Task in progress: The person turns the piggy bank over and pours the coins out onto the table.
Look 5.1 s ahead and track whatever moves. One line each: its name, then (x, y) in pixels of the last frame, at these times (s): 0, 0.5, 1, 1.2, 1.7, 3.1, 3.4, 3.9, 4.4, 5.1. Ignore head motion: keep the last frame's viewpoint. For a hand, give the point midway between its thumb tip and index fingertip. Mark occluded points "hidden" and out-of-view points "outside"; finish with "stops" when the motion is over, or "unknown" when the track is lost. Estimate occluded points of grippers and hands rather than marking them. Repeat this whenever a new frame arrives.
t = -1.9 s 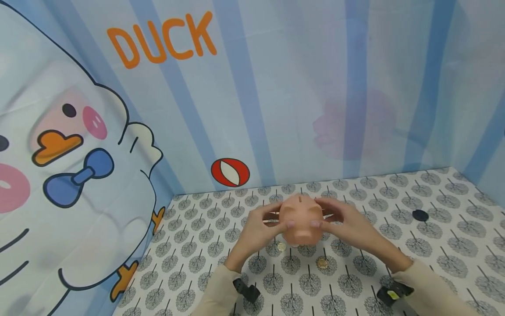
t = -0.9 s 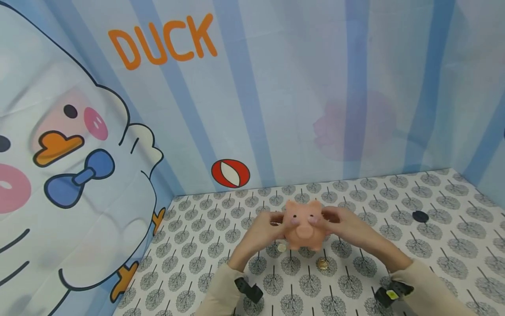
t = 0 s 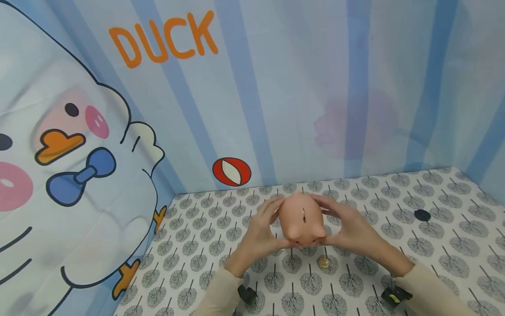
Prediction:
left hand: (290, 216) (291, 214) (291, 208) (290, 211) (293, 210) (291, 215) (292, 211) (295, 205) (296, 207) (293, 214)
right hand: (307, 214) (308, 212) (309, 206) (309, 207) (310, 208) (311, 213) (313, 211) (312, 205) (312, 208) (312, 213)

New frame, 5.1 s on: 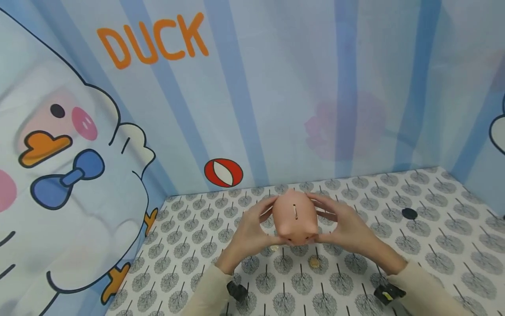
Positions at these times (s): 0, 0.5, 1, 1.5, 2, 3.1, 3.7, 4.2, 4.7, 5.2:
pink piggy bank: (296, 217) (296, 219) (299, 219) (301, 227) (299, 223) (292, 216) (292, 223) stops

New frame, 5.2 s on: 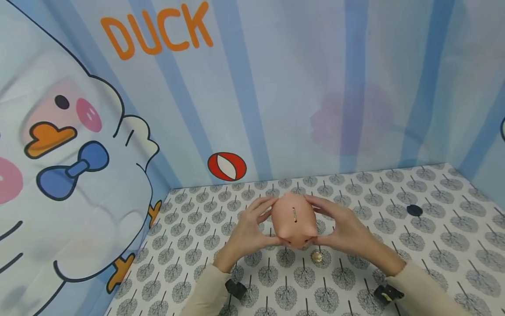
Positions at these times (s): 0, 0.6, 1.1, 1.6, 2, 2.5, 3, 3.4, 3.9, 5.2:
pink piggy bank: (294, 219) (300, 222) (302, 220) (306, 219) (313, 217) (324, 217) (340, 217) (358, 218) (383, 222) (397, 223)
left hand: (282, 214) (287, 212) (288, 210) (293, 211) (299, 210) (308, 209) (323, 209) (339, 209) (362, 213) (376, 211)
right hand: (301, 215) (306, 214) (307, 211) (312, 211) (318, 210) (329, 210) (344, 209) (361, 210) (384, 212) (397, 211)

